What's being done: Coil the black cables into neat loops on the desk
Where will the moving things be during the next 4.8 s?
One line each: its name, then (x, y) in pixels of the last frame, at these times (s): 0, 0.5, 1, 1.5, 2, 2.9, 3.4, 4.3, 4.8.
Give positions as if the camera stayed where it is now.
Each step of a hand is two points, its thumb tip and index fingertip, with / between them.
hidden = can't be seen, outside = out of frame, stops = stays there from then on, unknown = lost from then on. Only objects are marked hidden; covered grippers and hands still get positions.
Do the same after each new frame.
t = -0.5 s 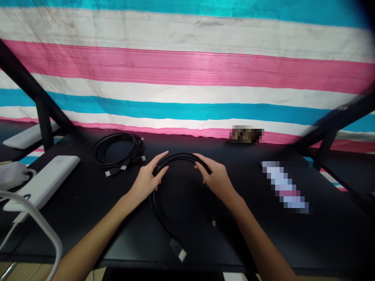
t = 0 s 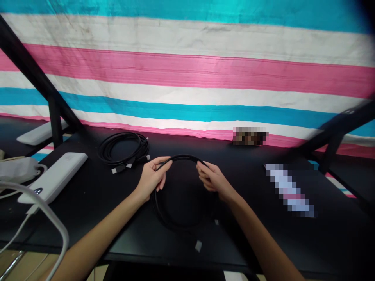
black cable with silver plugs: (184, 193) (192, 167) (189, 167) (188, 174) (185, 175) (188, 177) (184, 203) (175, 170) (181, 163)
left hand: (173, 161)/(173, 160) (174, 161)/(183, 177) (170, 161)/(169, 158) (170, 162)/(169, 153) (168, 161)/(167, 154) (172, 159)/(181, 167) (172, 160)/(185, 171) (154, 152)/(155, 149) (164, 154)/(163, 152)
right hand: (196, 163)/(199, 173) (219, 156)/(229, 172) (213, 158)/(221, 169) (206, 159)/(210, 147) (208, 158)/(204, 150) (208, 158)/(205, 149) (195, 166)/(188, 160) (194, 165)/(188, 167) (200, 160)/(197, 167)

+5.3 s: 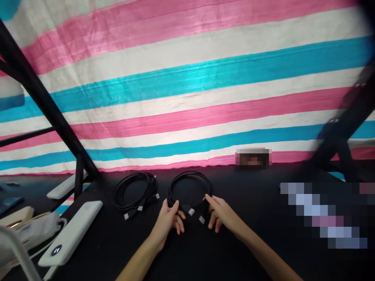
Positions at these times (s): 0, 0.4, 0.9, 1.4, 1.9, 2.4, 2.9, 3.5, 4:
black cable with silver plugs: (190, 193) (194, 189) (194, 190) (195, 191) (195, 194) (204, 219) (204, 231) (202, 231) (200, 235)
left hand: (183, 200)/(179, 201) (182, 199)/(178, 187) (189, 210)/(194, 203) (192, 208)/(191, 202) (175, 188)/(174, 184) (185, 201)/(188, 192) (187, 197)/(189, 189) (183, 195)/(187, 188) (183, 195)/(191, 191)
right hand: (205, 195)/(204, 203) (209, 193)/(214, 184) (215, 195)/(212, 188) (216, 194)/(214, 187) (215, 198)/(215, 189) (213, 189)/(213, 179) (209, 192)/(205, 187) stops

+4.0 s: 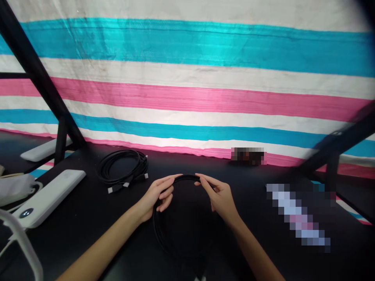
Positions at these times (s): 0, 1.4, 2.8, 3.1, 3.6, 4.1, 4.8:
black cable with silver plugs: (185, 218) (182, 233) (185, 241) (180, 204) (176, 188) (185, 176) (187, 170)
left hand: (175, 178)/(183, 176) (179, 188)/(181, 186) (180, 186)/(179, 199) (163, 171)/(167, 179) (158, 166)/(160, 175) (177, 181)/(173, 179) (172, 181)/(172, 170)
right hand: (201, 178)/(196, 174) (192, 187)/(189, 185) (193, 184)/(184, 189) (192, 188)/(195, 195) (197, 181)/(198, 191) (200, 179)/(198, 184) (197, 183)/(206, 175)

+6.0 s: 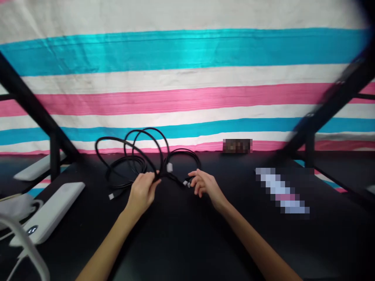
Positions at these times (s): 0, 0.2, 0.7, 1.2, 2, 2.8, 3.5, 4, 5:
black cable with silver plugs: (138, 154) (177, 169) (181, 174) (181, 172) (176, 180) (177, 184) (174, 190) (174, 189) (170, 167)
left hand: (157, 180)/(160, 174) (171, 194)/(182, 190) (170, 195)/(181, 189) (155, 188)/(170, 172) (143, 170)/(161, 168) (158, 172)/(162, 175) (157, 172)/(166, 183) (152, 170)/(159, 177) (119, 165)/(125, 167)
right hand: (196, 169)/(189, 175) (204, 165)/(190, 168) (200, 169)/(193, 167) (200, 169)/(193, 169) (196, 171)/(190, 170) (200, 169)/(191, 168) (198, 170)/(194, 170) (198, 169)/(193, 173) (212, 162)/(208, 172)

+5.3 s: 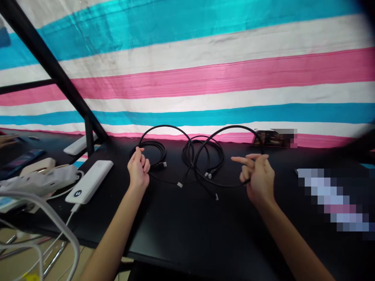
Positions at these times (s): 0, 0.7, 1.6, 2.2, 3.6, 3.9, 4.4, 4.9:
black cable with silver plugs: (198, 155) (202, 178) (200, 184) (201, 168) (217, 173) (222, 174) (197, 167) (203, 183)
left hand: (141, 146)/(145, 151) (183, 163)/(184, 164) (182, 166)/(186, 163) (162, 153)/(168, 155) (130, 145)/(130, 166) (138, 145)/(144, 148) (146, 158)/(154, 160) (152, 154)/(158, 164)
right hand: (264, 151)/(249, 158) (233, 160)/(220, 161) (219, 166)/(215, 158) (250, 156)/(219, 158) (297, 149)/(285, 156) (319, 150)/(300, 156) (280, 149)/(242, 150) (228, 171)/(207, 168)

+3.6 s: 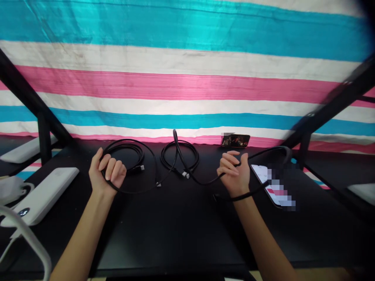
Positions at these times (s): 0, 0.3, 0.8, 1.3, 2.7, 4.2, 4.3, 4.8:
black cable with silver plugs: (190, 172) (194, 173) (172, 168) (178, 182) (180, 192) (184, 171) (185, 171) (183, 177)
left hand: (102, 148)/(100, 172) (111, 148)/(118, 151) (120, 162)/(129, 163) (127, 157)/(134, 167) (172, 204)/(168, 161) (172, 177)/(172, 176) (174, 179)/(174, 180) (168, 173)/(170, 174)
right hand: (248, 148)/(241, 154) (261, 149)/(250, 154) (236, 149)/(210, 150) (199, 169)/(182, 168) (191, 173)/(189, 163) (209, 156)/(216, 172) (210, 156)/(215, 172) (198, 161)/(199, 151)

